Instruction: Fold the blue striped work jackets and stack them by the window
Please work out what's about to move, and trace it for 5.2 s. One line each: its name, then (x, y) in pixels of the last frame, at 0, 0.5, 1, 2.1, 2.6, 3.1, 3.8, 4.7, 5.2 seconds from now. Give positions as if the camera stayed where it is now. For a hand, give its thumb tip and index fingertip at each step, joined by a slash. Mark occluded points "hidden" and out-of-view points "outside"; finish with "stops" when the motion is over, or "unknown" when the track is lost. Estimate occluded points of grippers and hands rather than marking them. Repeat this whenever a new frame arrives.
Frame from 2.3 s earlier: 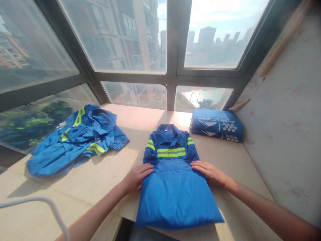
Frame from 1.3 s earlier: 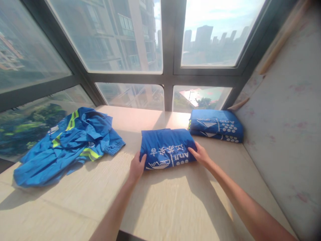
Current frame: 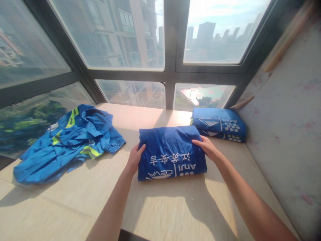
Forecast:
blue striped work jacket: (171, 153) (170, 153) (169, 152) (177, 173) (175, 173) (178, 174) (218, 113) (223, 119) (223, 119)
blue striped work jacket: (73, 141) (73, 141) (73, 141) (73, 141) (73, 141) (73, 141) (73, 141) (73, 141) (65, 144)
left hand: (147, 145)/(148, 143) (146, 144)/(148, 142) (165, 148)/(163, 139) (174, 160)/(174, 149) (149, 173)/(145, 175) (160, 169)/(157, 164) (195, 114)/(193, 112) (185, 149)/(183, 140) (104, 149)/(95, 146)
right hand: (190, 141)/(189, 140) (189, 139)/(187, 136) (174, 144)/(173, 136) (178, 158)/(176, 148) (207, 169)/(210, 172) (213, 171)/(210, 164) (244, 116)/(246, 114) (217, 149)/(218, 143) unknown

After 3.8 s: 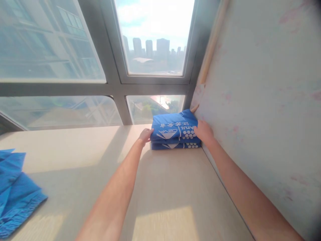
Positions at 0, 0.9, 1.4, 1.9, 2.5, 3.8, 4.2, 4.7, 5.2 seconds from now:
blue striped work jacket: (175, 127) (179, 132) stops
blue striped work jacket: (14, 193) (14, 193) outside outside outside outside outside (74, 226) outside
left hand: (152, 133)/(149, 129) (147, 177)/(145, 165) outside (121, 212)/(108, 192) outside outside outside/(61, 235) (69, 232)/(80, 219) unknown
right hand: (196, 126)/(197, 123) (181, 163)/(182, 155) unknown

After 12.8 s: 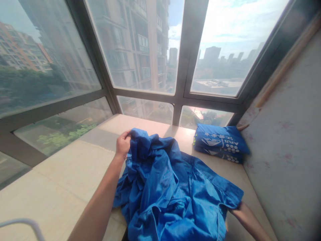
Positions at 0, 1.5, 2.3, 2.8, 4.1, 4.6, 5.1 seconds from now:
blue striped work jacket: (168, 191) (166, 195) (149, 171) (155, 178) (156, 181) (152, 180) (152, 180)
left hand: (131, 134)/(133, 131) (141, 207)/(137, 194) (131, 144)/(131, 144) (145, 176)/(146, 167) (137, 180)/(140, 179) (130, 174)/(134, 167) (130, 164)/(132, 160)
right hand: (226, 203)/(223, 198) (156, 172)/(155, 171) (191, 120)/(190, 121) (201, 154)/(193, 142) (197, 176)/(193, 164) (203, 150)/(200, 147) (202, 144)/(201, 141)

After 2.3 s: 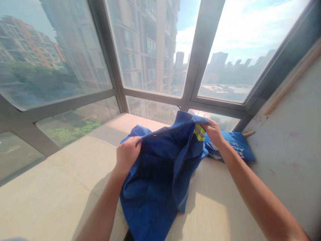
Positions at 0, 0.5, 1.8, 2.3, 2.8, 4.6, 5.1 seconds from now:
blue striped work jacket: (158, 167) (162, 176) (162, 178) (160, 177) (159, 177) (169, 133) (166, 153)
left hand: (141, 141)/(141, 141) (152, 173)/(153, 165) (144, 176)/(147, 176) (139, 169)/(142, 163) (139, 160)/(139, 157) (123, 21)/(120, 41) unknown
right hand: (200, 123)/(198, 123) (207, 156)/(200, 144) (203, 177)/(199, 165) (210, 152)/(207, 149) (209, 147)/(208, 144) unknown

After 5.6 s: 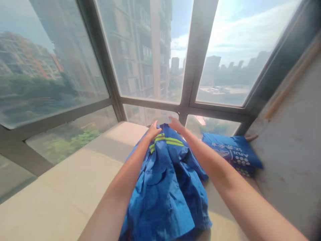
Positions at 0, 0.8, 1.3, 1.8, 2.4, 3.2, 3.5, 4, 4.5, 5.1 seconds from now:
blue striped work jacket: (166, 181) (160, 178) (161, 178) (161, 179) (162, 180) (160, 179) stops
left hand: (163, 125)/(160, 121) (139, 209)/(142, 196) outside (170, 212)/(170, 217) (172, 217)/(168, 214) (179, 239)/outside (170, 208)/(172, 205) (173, 192)/(173, 189) (170, 190)/(171, 192) (167, 189)/(169, 189)
right hand: (170, 123)/(166, 118) (198, 188)/(193, 181) (181, 214)/(174, 200) (182, 204)/(178, 206) (199, 224)/(200, 236) (182, 189)/(180, 184) (181, 187)/(181, 181) (180, 189)/(180, 183) (179, 188)/(178, 188) (176, 187)/(172, 184)

